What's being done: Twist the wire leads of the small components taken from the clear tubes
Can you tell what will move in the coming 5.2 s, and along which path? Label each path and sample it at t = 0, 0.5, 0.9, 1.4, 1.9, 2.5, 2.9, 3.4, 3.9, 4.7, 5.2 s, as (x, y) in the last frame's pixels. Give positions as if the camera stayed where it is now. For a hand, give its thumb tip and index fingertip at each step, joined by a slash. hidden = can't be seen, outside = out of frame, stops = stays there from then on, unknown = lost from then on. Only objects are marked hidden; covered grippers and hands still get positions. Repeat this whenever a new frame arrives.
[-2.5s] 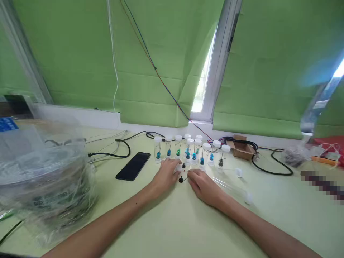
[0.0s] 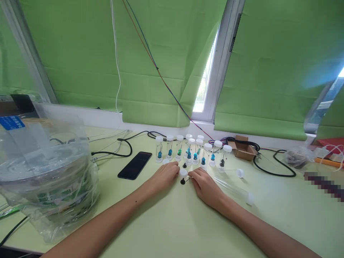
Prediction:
small black component with wire lead: hidden hidden hidden hidden hidden (175, 168) (181, 164) (178, 158) hidden hidden hidden
left hand: (175, 174)/(175, 181) (178, 170)/(178, 175) (187, 165)/(185, 169) (193, 170)/(191, 175) (177, 165)/(175, 167) (176, 170)/(176, 172) (183, 167)/(183, 167) (183, 161)/(182, 161) (182, 159)/(179, 162) (174, 151)/(172, 158) (174, 161)/(174, 166)
right hand: (194, 178)/(187, 178) (194, 177)/(187, 178) (191, 177)/(188, 171) (192, 176)/(190, 177) (198, 171)/(195, 172) (199, 169)/(196, 169) (197, 173)/(193, 173) (198, 169)/(196, 172) (200, 166)/(199, 168) (210, 161)/(209, 163) (220, 156)/(219, 158)

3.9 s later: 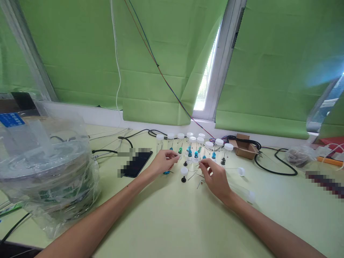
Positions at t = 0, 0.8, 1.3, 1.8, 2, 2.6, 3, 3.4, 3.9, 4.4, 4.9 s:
white tube cap: hidden hidden hidden (168, 159) (167, 159) (167, 160) (169, 160) (175, 166) stops
left hand: (182, 157)/(179, 160) (175, 149)/(173, 156) (174, 160)/(175, 164) (168, 160)/(168, 160) (167, 160)/(164, 163) (168, 163)/(166, 160) (174, 158)/(170, 161) (178, 168)/(173, 168) (168, 147)/(168, 151) (162, 163)/(163, 166) (166, 165)/(165, 168)
right hand: (201, 164)/(200, 167) (211, 159)/(209, 161) (221, 155)/(220, 156) (222, 152)/(222, 154) (221, 153)/(220, 156) (218, 155)/(217, 158) (217, 156)/(216, 158) (213, 160)/(212, 161) (212, 161)/(210, 162) stops

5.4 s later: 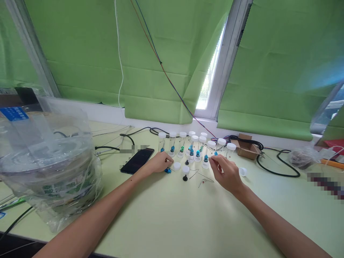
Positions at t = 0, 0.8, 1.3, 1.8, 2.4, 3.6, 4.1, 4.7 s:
small black component with wire lead: hidden hidden (178, 169) (176, 164) (182, 167) (178, 154) (179, 154) (178, 162)
left hand: (170, 163)/(173, 167) (172, 163)/(171, 166) (182, 171)/(181, 176) (186, 166)/(182, 172) (188, 172)/(189, 167) (182, 155)/(180, 155) (182, 155)/(181, 156) (184, 163)/(183, 164)
right hand: (211, 162)/(210, 163) (210, 163)/(209, 165) (205, 167)/(204, 169) (200, 172)/(197, 174) (198, 176)/(194, 179) (197, 180)/(192, 185) (200, 180)/(193, 185) (200, 171)/(197, 173)

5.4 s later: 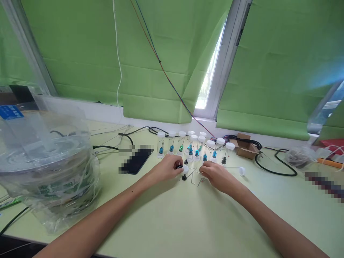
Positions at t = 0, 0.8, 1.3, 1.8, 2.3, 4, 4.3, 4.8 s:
small black component with wire lead: (178, 166) (182, 167) (182, 168) (182, 168) (182, 166) (187, 172) (184, 163) hidden
left hand: (183, 169)/(182, 171) (186, 169)/(187, 171) (186, 170)/(187, 172) (186, 170)/(186, 173) (186, 168)/(187, 170) (189, 174)/(194, 175) (188, 165)/(191, 166) (187, 158)/(185, 158)
right hand: (205, 171)/(204, 178) (209, 177)/(209, 182) (210, 177)/(209, 182) (212, 176)/(210, 181) (213, 172)/(207, 175) (204, 167)/(200, 171) (205, 164)/(202, 156) (183, 182)/(181, 184)

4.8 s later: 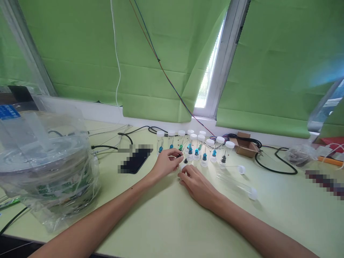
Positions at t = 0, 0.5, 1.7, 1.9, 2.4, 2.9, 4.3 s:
small black component with wire lead: hidden hidden (191, 173) (191, 173) (190, 173) (190, 173) (184, 166)
left hand: (186, 157)/(184, 158) (187, 158)/(184, 157) (194, 165)/(194, 173) (194, 165)/(194, 173) (193, 165)/(193, 172) (192, 166)/(193, 172) (187, 158)/(186, 165)
right hand: (183, 181)/(180, 183) (181, 179)/(181, 185) (196, 168)/(193, 171) (196, 168)/(193, 171) (196, 168)/(192, 170) (195, 168)/(192, 170) (194, 174)/(189, 176)

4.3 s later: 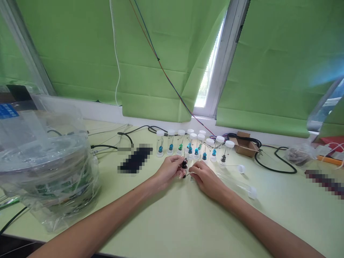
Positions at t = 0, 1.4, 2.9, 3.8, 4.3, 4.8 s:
right hand: (194, 173)/(189, 176) (201, 177)/(196, 182) (198, 167)/(191, 168) (203, 163)/(199, 164) (204, 163)/(201, 167) (204, 164)/(201, 166)

